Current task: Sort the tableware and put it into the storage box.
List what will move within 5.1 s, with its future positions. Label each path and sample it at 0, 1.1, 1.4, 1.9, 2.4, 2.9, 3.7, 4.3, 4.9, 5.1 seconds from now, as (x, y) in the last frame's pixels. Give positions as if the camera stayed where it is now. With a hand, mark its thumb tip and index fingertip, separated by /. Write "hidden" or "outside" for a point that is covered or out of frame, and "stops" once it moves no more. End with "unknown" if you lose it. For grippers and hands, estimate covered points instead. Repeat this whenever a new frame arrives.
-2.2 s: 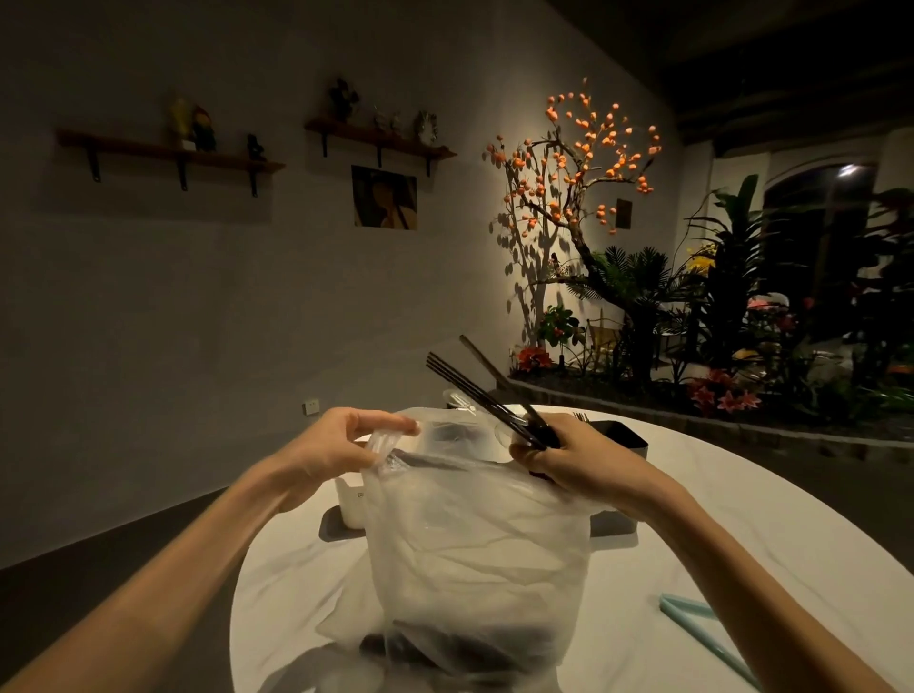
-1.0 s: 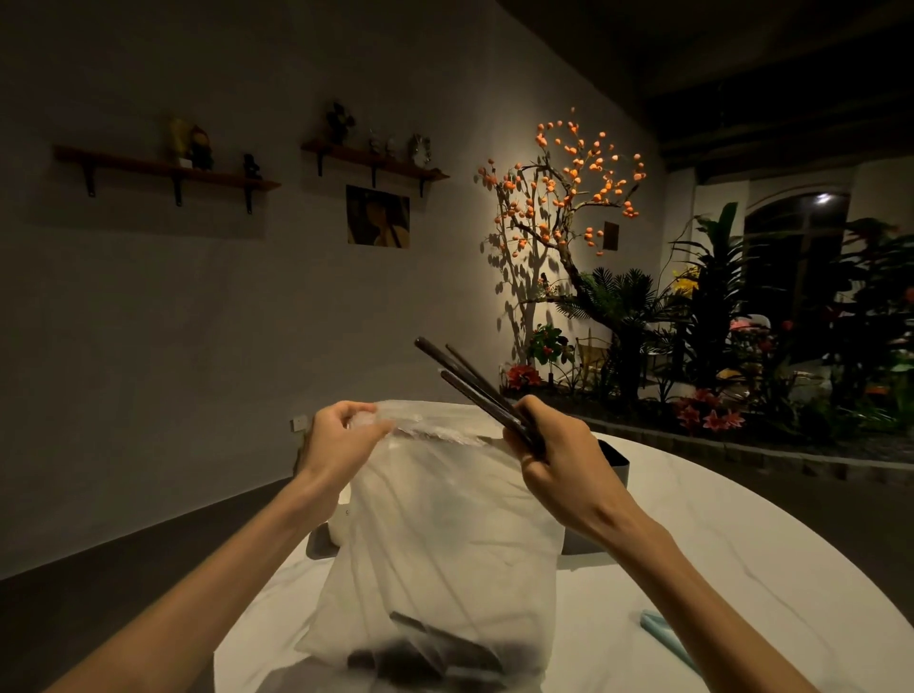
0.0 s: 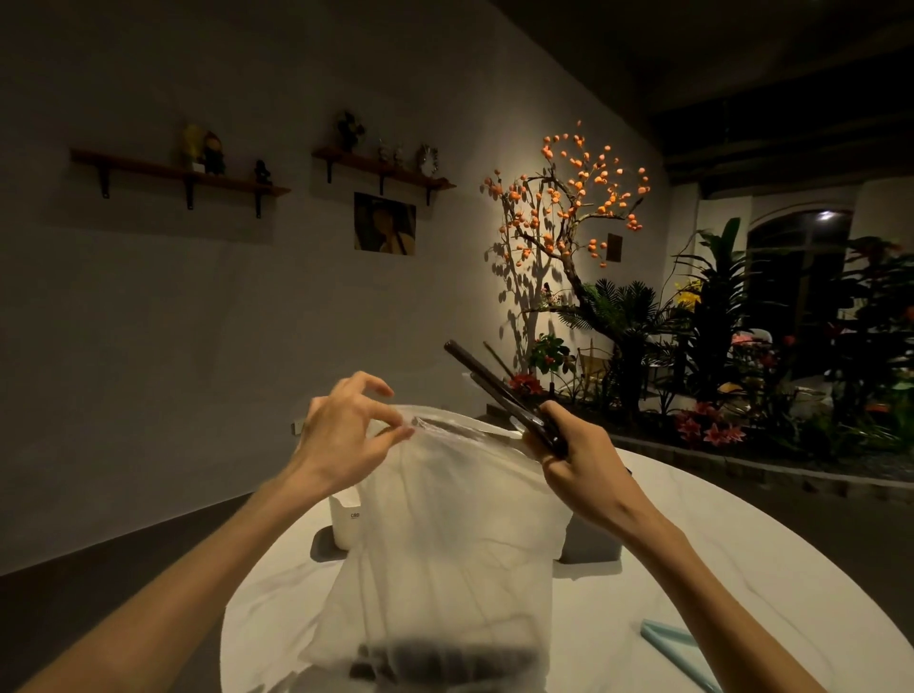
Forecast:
translucent plastic bag of cutlery: (446, 557) (481, 577) (538, 648) outside (520, 660) stops
bunch of black plastic forks: (517, 404) (587, 342) (630, 339) (576, 556) (561, 562) (539, 578) (496, 556) (497, 557) (500, 573) (501, 573)
bunch of clear plastic spoons: hidden hidden (581, 438) hidden hidden hidden (506, 595) (514, 611) (541, 590) (545, 601)
left hand: (415, 426)/(407, 430) (523, 495)/(509, 439) (548, 660)/(558, 624) outside (530, 556)/(538, 552) (556, 555)/(563, 572) (503, 525)/(509, 541) (509, 529)/(516, 539) stops
right hand: (528, 440)/(526, 439) (559, 368)/(559, 380) (601, 352)/(598, 370) (553, 562)/(551, 567) (536, 574)/(530, 585) (518, 596)/(521, 597) (524, 649)/(523, 620) (536, 557)/(544, 584) (521, 588)/(540, 569) (530, 579)/(540, 574)

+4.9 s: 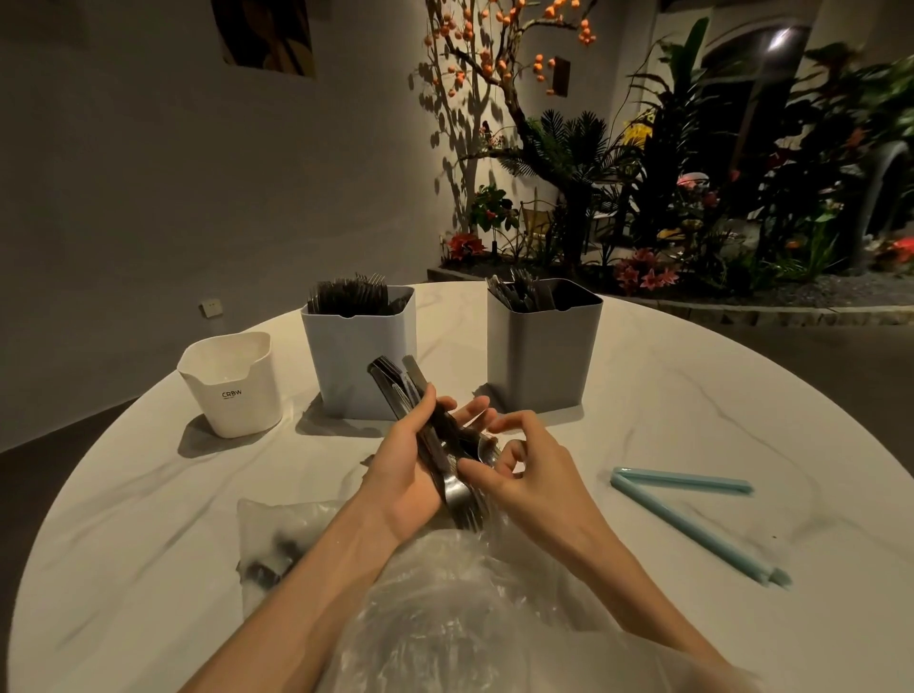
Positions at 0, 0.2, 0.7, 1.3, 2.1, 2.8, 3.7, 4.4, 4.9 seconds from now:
bunch of black plastic forks: (433, 440) (433, 440) (426, 430) (450, 453) (437, 438) (409, 445) (434, 453) (428, 460) (437, 459)
bunch of clear plastic spoons: (488, 454) (493, 466) (507, 499) (526, 545) (549, 491) (571, 442) (522, 402) (544, 425) (530, 399)
left hand: (440, 387)/(458, 403) (435, 384)/(453, 403) (412, 375)/(430, 398) (441, 381)/(462, 415) (447, 395)/(474, 421) (468, 383)/(491, 396) (503, 421)/(508, 420) (484, 414)/(501, 440) (502, 415)/(508, 441)
right hand: (461, 456)/(485, 428) (473, 443)/(486, 434) (512, 428)/(499, 453) (461, 465)/(477, 481) (453, 466)/(447, 462) (508, 424)/(563, 444) (570, 353)/(561, 344) (555, 356)/(535, 369) (549, 346)/(521, 375)

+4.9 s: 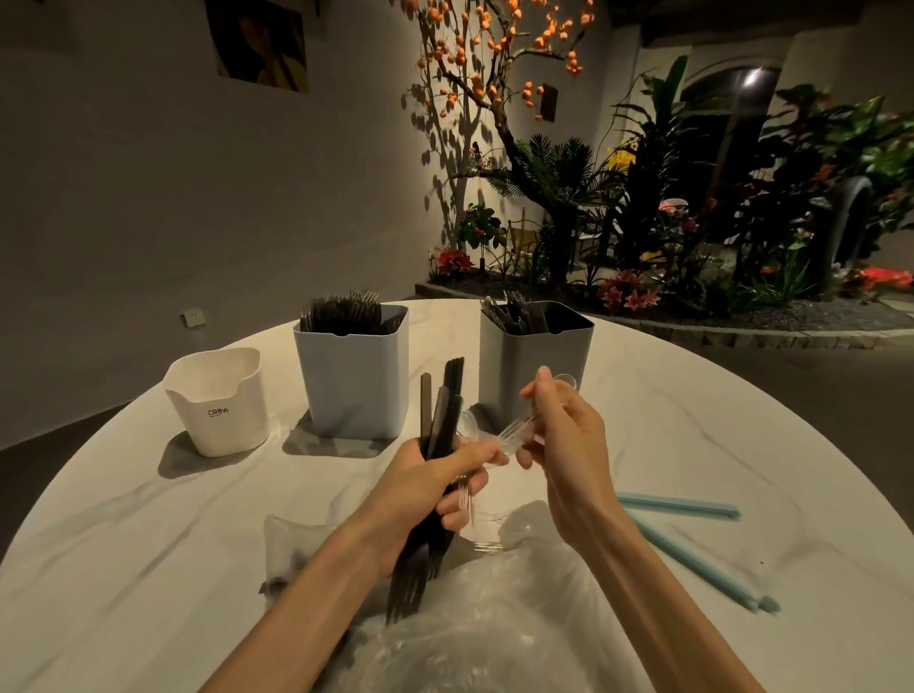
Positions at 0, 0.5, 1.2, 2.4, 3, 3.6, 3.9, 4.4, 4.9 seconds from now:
bunch of black plastic forks: (431, 483) (416, 482) (431, 496) (437, 513) (448, 523) (421, 480) (414, 467) (414, 475) (440, 501)
bunch of clear plastic spoons: (526, 423) (470, 440) (485, 464) (548, 484) (552, 502) (522, 436) (524, 461) (536, 423) (535, 436)
left hand: (498, 439)/(503, 465) (475, 436)/(465, 460) (495, 466)/(506, 464) (501, 540)/(480, 498) (508, 533)/(470, 518) (482, 436)/(467, 454) (450, 459)/(434, 455) (479, 458)/(461, 463) (516, 475)/(496, 483)
right hand: (545, 371)/(517, 399) (449, 447)/(471, 444) (459, 418)/(473, 465) (500, 531)/(517, 521) (518, 540)/(536, 542) (507, 411)/(507, 455) (507, 442)/(515, 457) (511, 404)/(526, 442) (508, 391)/(493, 428)

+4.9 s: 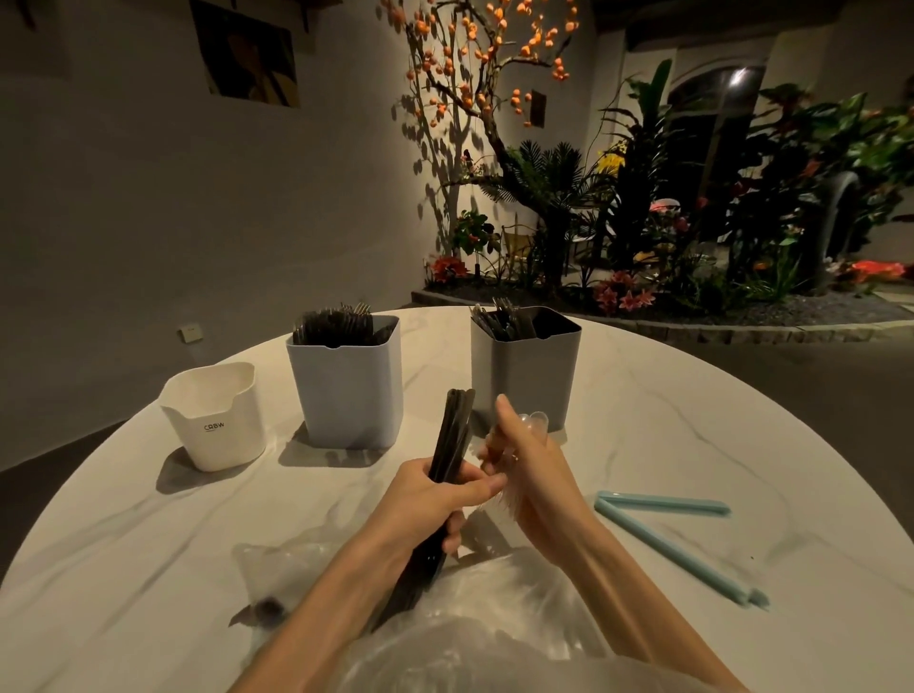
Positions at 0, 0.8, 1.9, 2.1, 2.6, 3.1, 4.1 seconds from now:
bunch of black plastic forks: (433, 507) (451, 517) (166, 471) (67, 477) (72, 428) (110, 439) (129, 367)
bunch of clear plastic spoons: (524, 440) (536, 455) (223, 343) (155, 353) (158, 352) (202, 370) hidden
left hand: (506, 479)/(487, 488) (521, 492)/(512, 488) (216, 385)/(231, 402) (136, 377)/(165, 406) (133, 361)/(163, 365) (153, 386)/(150, 390) (145, 274)/(183, 295)
right hand: (496, 397)/(483, 434) (517, 384)/(506, 414) (119, 295)/(179, 338) (126, 296)/(149, 296) (132, 311)/(141, 323) (201, 349)/(198, 347) (129, 407)/(146, 401)

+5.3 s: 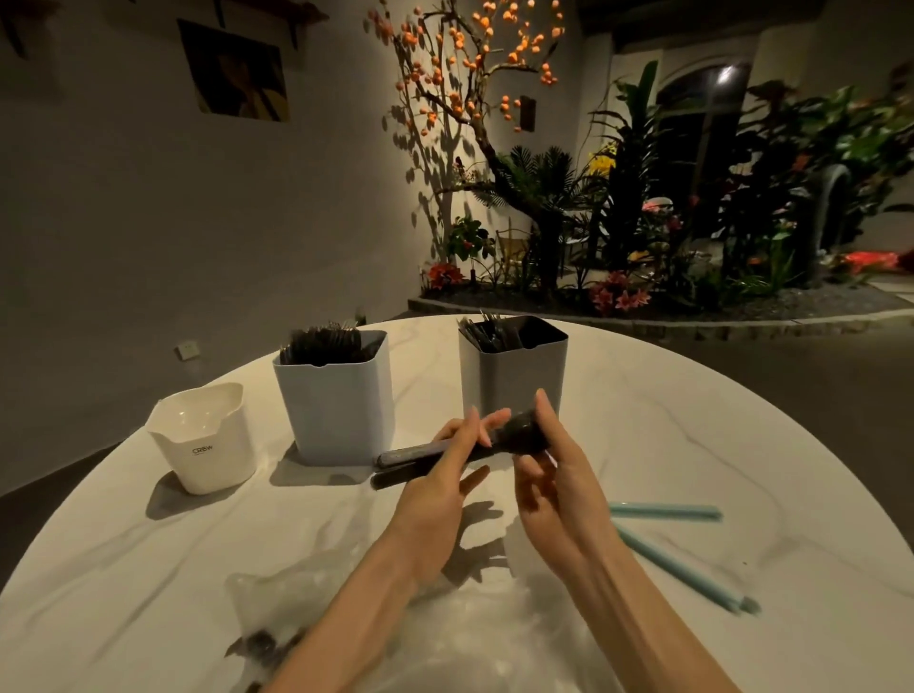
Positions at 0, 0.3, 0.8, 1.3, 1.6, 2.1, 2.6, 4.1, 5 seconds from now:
bunch of black plastic forks: (464, 447) (523, 452) (550, 479) (447, 390) (390, 240) (366, 283) (362, 279) (359, 332) hidden
left hand: (478, 415)/(498, 448) (532, 455)/(525, 436) (494, 435)/(518, 442) (487, 339)/(483, 346) (334, 183)/(343, 201) (381, 341)/(344, 316) (375, 341)/(346, 321) (369, 340)/(341, 313) (390, 344)/(383, 325)
right hand: (532, 398)/(511, 419) (564, 390)/(535, 425) (495, 432)/(499, 461) unknown

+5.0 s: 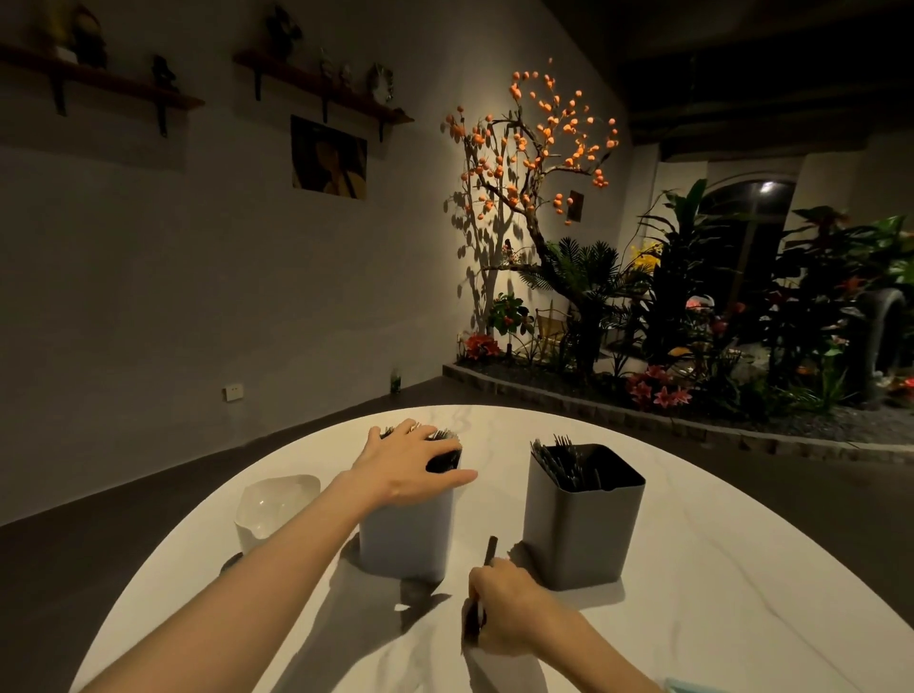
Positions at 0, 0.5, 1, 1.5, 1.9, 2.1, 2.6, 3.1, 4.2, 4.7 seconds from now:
single black plastic fork: (481, 586) (493, 482) (449, 430) hidden hidden hidden hidden hidden hidden hidden
left hand: (470, 468)/(459, 440) (431, 459)/(435, 438) (408, 451)/(431, 438) (395, 454)/(404, 415) (420, 470)/(447, 440) (493, 596)/(517, 555) outside outside outside outside
right hand: (476, 627)/(477, 596) (490, 474)/(474, 431) (444, 419)/(447, 397) (409, 463)/(415, 422) (472, 465)/(465, 443) (546, 590)/(528, 566) outside outside outside outside

